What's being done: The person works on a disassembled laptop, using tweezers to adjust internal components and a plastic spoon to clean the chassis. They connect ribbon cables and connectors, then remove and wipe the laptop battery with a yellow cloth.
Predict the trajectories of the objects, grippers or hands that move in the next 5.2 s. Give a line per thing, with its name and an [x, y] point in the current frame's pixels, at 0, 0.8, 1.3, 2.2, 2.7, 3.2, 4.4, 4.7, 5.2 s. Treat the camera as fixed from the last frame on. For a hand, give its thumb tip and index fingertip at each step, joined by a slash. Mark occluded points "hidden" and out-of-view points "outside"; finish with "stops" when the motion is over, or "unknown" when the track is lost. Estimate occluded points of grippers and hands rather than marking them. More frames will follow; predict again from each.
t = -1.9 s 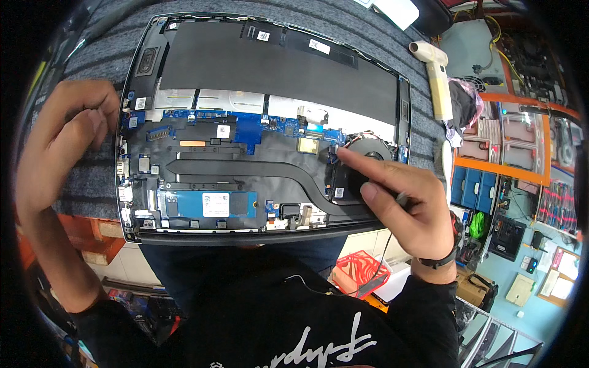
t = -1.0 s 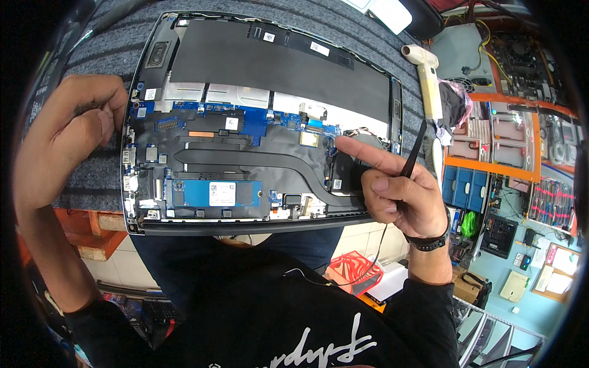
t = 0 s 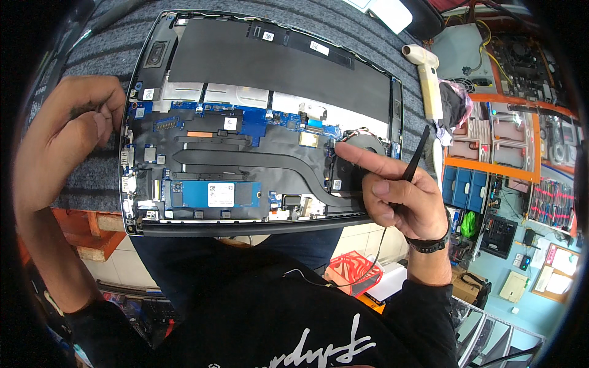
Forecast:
black tweezers: [411, 168] [412, 164] [445, 137] [436, 151] [445, 150] [433, 135] [423, 157] stops
left hand: [89, 124]/[112, 101] [91, 125]/[109, 107] [167, 134]/[186, 87] [322, 169]/[352, 125] [341, 183]/[356, 128] [338, 184]/[364, 131] [330, 175]/[359, 130] [329, 175]/[360, 129] [327, 186]/[359, 134]
right hand: [379, 188]/[339, 149] [378, 181]/[338, 145] [393, 128]/[374, 110] [400, 146]/[391, 130] [408, 140]/[401, 128] [385, 130]/[397, 115] [397, 153]/[390, 141] stops

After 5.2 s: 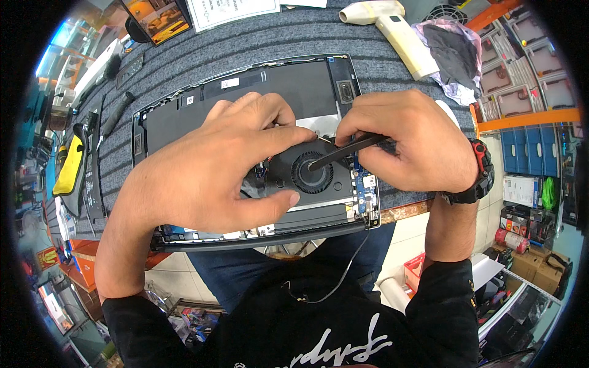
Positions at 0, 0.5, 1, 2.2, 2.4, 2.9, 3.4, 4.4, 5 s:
black tweezers: [350, 148] [339, 157] [344, 137] [384, 135] [391, 142] stops
thin black antenna cable: [339, 286] [339, 286] [339, 286] [339, 286] [339, 286] [317, 281] [283, 262] [322, 166] [331, 142]
left hand: [270, 204]/[304, 140] [239, 188]/[274, 142] [245, 194]/[279, 146] [126, 194]/[133, 187] [118, 194]/[122, 185] [106, 184]/[111, 177] [107, 192]/[111, 185] [271, 159]/[271, 139] [279, 119]/[275, 103]
right hand: [371, 146]/[355, 135] [362, 150]/[320, 127] [349, 138]/[323, 113] [405, 119]/[402, 108] [421, 111]/[413, 98] [385, 231]/[368, 215] [366, 226]/[359, 221] [352, 162]/[355, 131] [403, 181]/[390, 176]

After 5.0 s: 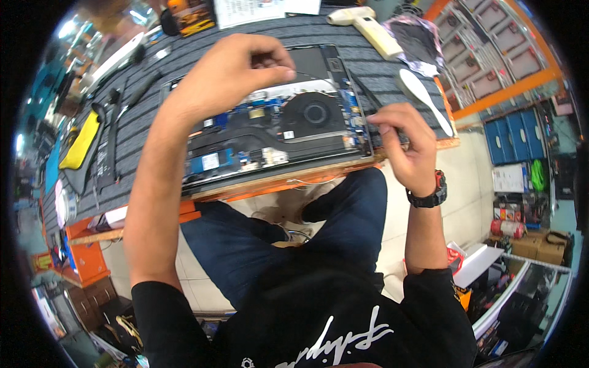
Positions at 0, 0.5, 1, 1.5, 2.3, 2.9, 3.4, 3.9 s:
white plastic brush: [424, 98] [424, 98] [424, 98] [415, 91] [392, 152] [411, 121] [399, 120] [395, 125]
thin black antenna cable: [328, 84] [338, 90] [318, 146] [316, 195] [343, 213] [351, 213] stops
left hand: [291, 75]/[287, 69] [297, 76]/[289, 72] [257, 135]/[261, 120] [260, 223]/[268, 206] [288, 238]/[296, 227] [301, 220]/[298, 216] [299, 220]/[294, 217] [297, 221]/[292, 218]
right hand: [385, 126]/[373, 118] [391, 165]/[368, 143] [386, 138]/[390, 116] [420, 95]/[423, 88] [401, 171]/[396, 151] [400, 117]/[397, 103] [390, 121]/[402, 109] [393, 117]/[407, 106]

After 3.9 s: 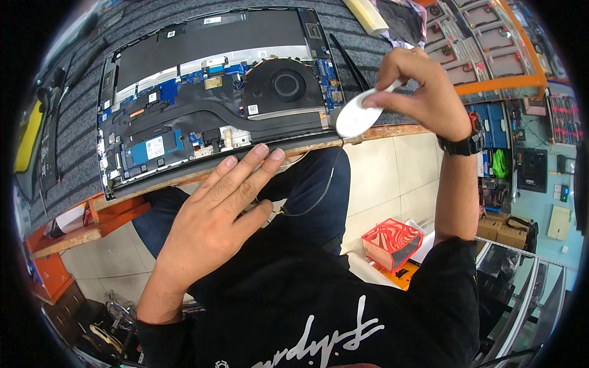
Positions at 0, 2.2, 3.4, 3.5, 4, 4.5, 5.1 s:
white plastic brush: [370, 104] [378, 105] [384, 119] [381, 105] [369, 108] [366, 97] [369, 90]
right hand: [374, 96]/[392, 86] [370, 107]/[387, 100] [381, 110]/[393, 105] [378, 109]/[391, 103] [353, 76]/[382, 87] [351, 63]/[378, 73] [347, 61]/[376, 64]

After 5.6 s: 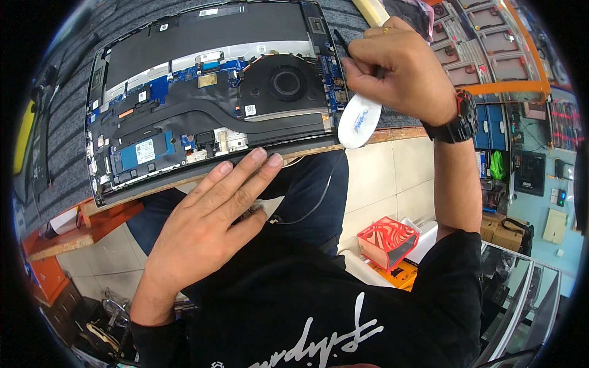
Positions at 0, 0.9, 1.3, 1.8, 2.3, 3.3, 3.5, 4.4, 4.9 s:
white plastic brush: [365, 107] [372, 109] [385, 107] [387, 105] [373, 101] [399, 83] [409, 82] stops
thin black antenna cable: [317, 205] [316, 213] [331, 197] [332, 195] [316, 206] [291, 162] [314, 80] [336, 97] [336, 111]
left hand: [251, 222]/[249, 217] [254, 228]/[251, 219] [272, 227]/[262, 218] [272, 225]/[263, 213] [255, 226]/[251, 223] [205, 174]/[213, 150] [219, 56]/[236, 39] [302, 105]/[323, 90] [316, 108]/[327, 98]
right hand: [349, 64]/[378, 68] [363, 70]/[390, 78] [382, 60]/[405, 70] [386, 66]/[407, 76] [360, 70]/[388, 83] [396, 89]/[404, 77] [419, 90]/[431, 78] [362, 161]/[342, 135] [357, 164]/[341, 139]

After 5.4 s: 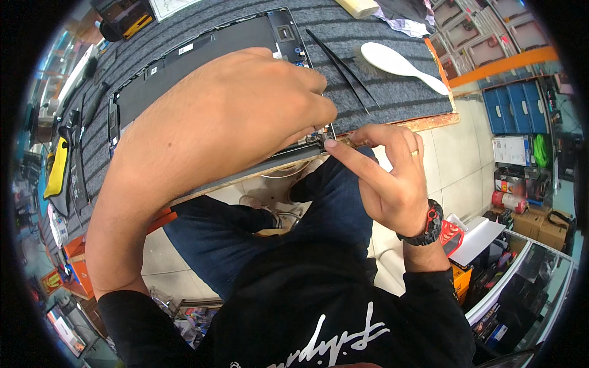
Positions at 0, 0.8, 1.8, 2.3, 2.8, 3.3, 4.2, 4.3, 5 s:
left hand: [300, 133]/[304, 116] [279, 151]/[303, 139] [279, 156]/[297, 138] [285, 135]/[290, 121] [293, 140]/[291, 123] [293, 120]/[293, 101] [292, 136]/[292, 120] [293, 140]/[295, 122] [284, 144]/[294, 128]
right hand: [373, 166]/[333, 144] [366, 164]/[332, 147] [364, 163]/[332, 148] [365, 153]/[332, 142] [372, 149]/[336, 139] [369, 150]/[337, 140] [382, 145]/[346, 135] [381, 149]/[342, 143] [374, 154]/[336, 144]

